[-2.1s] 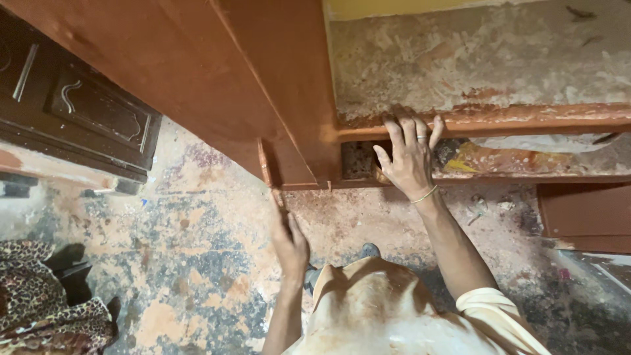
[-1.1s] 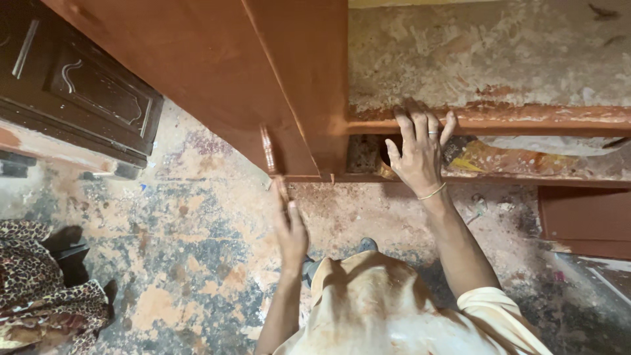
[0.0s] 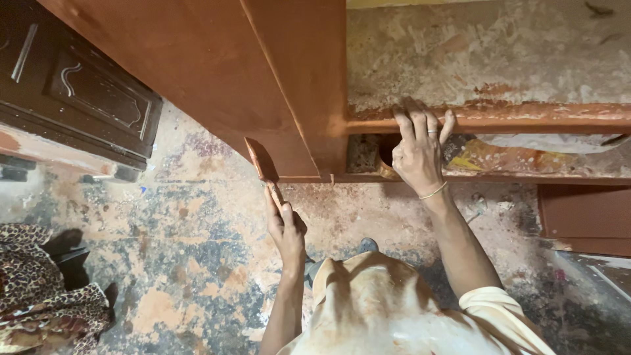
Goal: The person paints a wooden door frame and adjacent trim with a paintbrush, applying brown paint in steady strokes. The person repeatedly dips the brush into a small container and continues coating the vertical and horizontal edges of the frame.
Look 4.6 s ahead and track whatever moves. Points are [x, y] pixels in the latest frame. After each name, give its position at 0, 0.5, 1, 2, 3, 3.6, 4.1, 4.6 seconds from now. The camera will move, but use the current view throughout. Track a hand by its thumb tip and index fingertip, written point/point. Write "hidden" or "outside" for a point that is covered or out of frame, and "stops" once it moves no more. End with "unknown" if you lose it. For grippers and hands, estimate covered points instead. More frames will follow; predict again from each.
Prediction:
wide paintbrush with wooden handle: [261, 175] [382, 167] [260, 162] [313, 153] [321, 155] [295, 77] [316, 177] outside
left hand: [286, 201]/[267, 184] [373, 209]/[369, 178] [277, 201]/[253, 179] [309, 194]/[308, 169] [318, 195]/[314, 172] [300, 144]/[281, 104] [316, 226]/[305, 200] [281, 101]/[248, 46]
right hand: [404, 142]/[398, 114] [409, 140]/[398, 112] [404, 142]/[400, 114] [391, 142]/[396, 111] stops

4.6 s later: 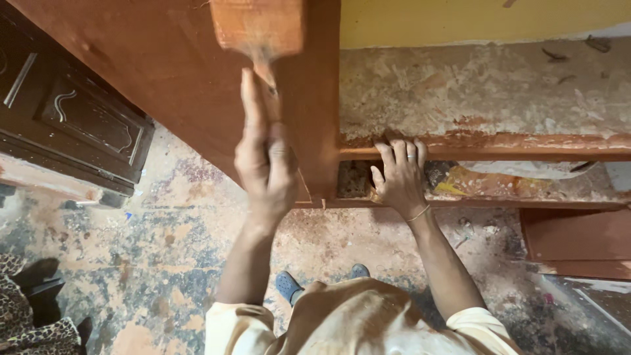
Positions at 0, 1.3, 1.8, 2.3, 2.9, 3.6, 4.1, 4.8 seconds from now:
wide paintbrush with wooden handle: [259, 35] [327, 191] [323, 217] [313, 165] [325, 203] [315, 222] [329, 198] [306, 213]
left hand: [272, 135]/[241, 90] [330, 230]/[323, 207] [319, 260]/[312, 238] [310, 216]/[302, 190] [266, 183]/[256, 153] [252, 182]/[252, 151] [258, 188]/[261, 158] [253, 183]/[258, 154]
right hand: [372, 168]/[378, 144] [370, 171]/[375, 146] [358, 189]/[373, 167] [309, 204]/[303, 193] [329, 227]/[329, 223] [317, 241]/[321, 237] [322, 220]/[327, 211] [305, 227]/[306, 217]

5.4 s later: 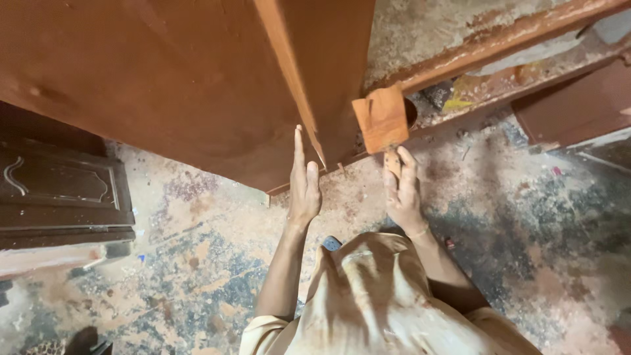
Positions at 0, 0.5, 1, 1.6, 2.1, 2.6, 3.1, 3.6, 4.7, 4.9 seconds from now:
wide paintbrush with wooden handle: [385, 134] [370, 154] [594, 77] [379, 166] [508, 96] [382, 138] [601, 74] [531, 73] outside [616, 46]
left hand: [312, 159]/[295, 129] [342, 151]/[312, 124] [392, 141]/[357, 118] [384, 157]/[334, 130] [364, 151]/[320, 125] [362, 155]/[320, 128] [432, 118]/[402, 86] [468, 83]/[432, 54] [492, 65]/[471, 39] [508, 57]/[485, 36]
right hand: [390, 174]/[400, 153] [398, 184]/[395, 163] [575, 129]/[590, 99] [410, 191]/[398, 169] [513, 141]/[520, 117] [415, 171]/[403, 154] [579, 116]/[586, 100] [560, 111]/[549, 94] outside [612, 90]/[619, 78]

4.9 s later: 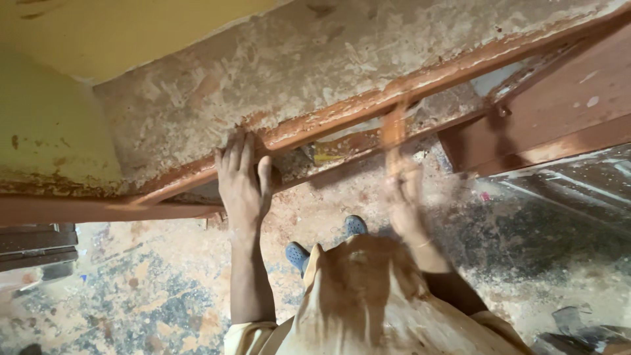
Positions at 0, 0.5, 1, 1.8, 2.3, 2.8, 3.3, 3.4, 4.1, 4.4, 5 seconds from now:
wide paintbrush with wooden handle: [393, 134] [406, 134] [316, 167] [344, 162] [572, 92] [430, 120] [497, 92] [418, 126] [471, 105] [400, 141] [503, 85]
left hand: [266, 155]/[248, 131] [260, 153]/[249, 134] [259, 156]/[248, 132] [272, 153]/[249, 125] [364, 134]/[344, 103] [359, 123]/[343, 99] [361, 125]/[343, 100] [361, 124]/[343, 99] [364, 129]/[346, 99] [360, 122]/[343, 95] [398, 103]/[373, 78]
right hand: [393, 177]/[397, 166] [417, 174]/[417, 159] [328, 211]/[324, 194] [375, 194]/[366, 212] [556, 138]/[561, 122] [455, 160]/[449, 146] [504, 136]/[497, 132] [449, 158]/[429, 154] [468, 151]/[471, 152] [434, 173]/[423, 165] [516, 132]/[516, 124]

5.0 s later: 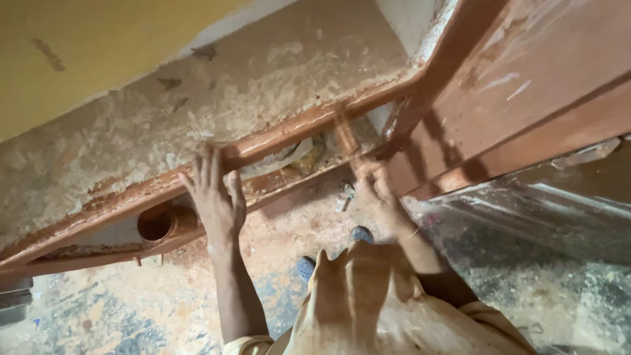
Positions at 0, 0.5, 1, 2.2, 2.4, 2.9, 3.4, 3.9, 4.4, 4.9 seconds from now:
wide paintbrush with wooden handle: [347, 140] [471, 94] [340, 153] [443, 110] [500, 61] [396, 140] [325, 165] [410, 121] [304, 170] [359, 133]
left hand: [230, 168]/[214, 145] [237, 160]/[223, 140] [236, 157]/[224, 141] [270, 140]/[257, 121] [270, 138]/[256, 119] [269, 140]/[256, 121] [273, 140]/[262, 121] [263, 154]/[245, 129] [177, 182]/[160, 161] [185, 185]/[163, 161]
right hand: [365, 181]/[362, 174] [471, 135]/[475, 134] [376, 181]/[366, 167] [450, 153]/[456, 119] [489, 120]/[501, 101] [405, 177]/[406, 164] [353, 199]/[345, 183] [408, 162]/[410, 152] [333, 206]/[326, 194] [364, 172]/[356, 163]

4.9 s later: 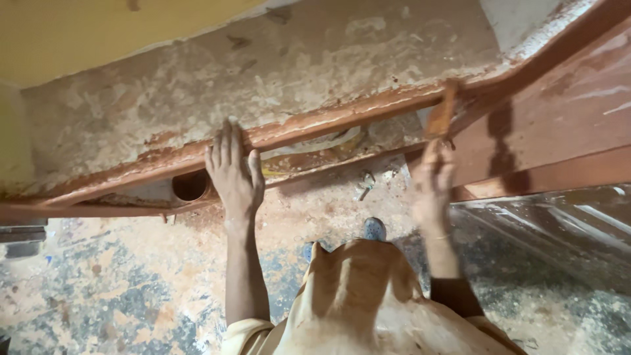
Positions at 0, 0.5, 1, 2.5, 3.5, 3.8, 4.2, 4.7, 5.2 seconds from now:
wide paintbrush with wooden handle: [440, 122] [320, 162] [356, 153] [363, 141] [280, 143] [431, 130] [282, 172] [382, 148] [272, 172]
left hand: [253, 149]/[233, 121] [254, 153]/[238, 123] [259, 162]/[242, 129] [255, 152]/[241, 122] [170, 169]/[158, 143] stops
right hand: [438, 164]/[428, 154] [341, 205]/[336, 180] [354, 196]/[354, 188] [391, 193]/[390, 157] [298, 192]/[292, 178] [417, 175]/[435, 160] [298, 214]/[294, 196] [395, 188]/[386, 177] [292, 216]/[286, 204]

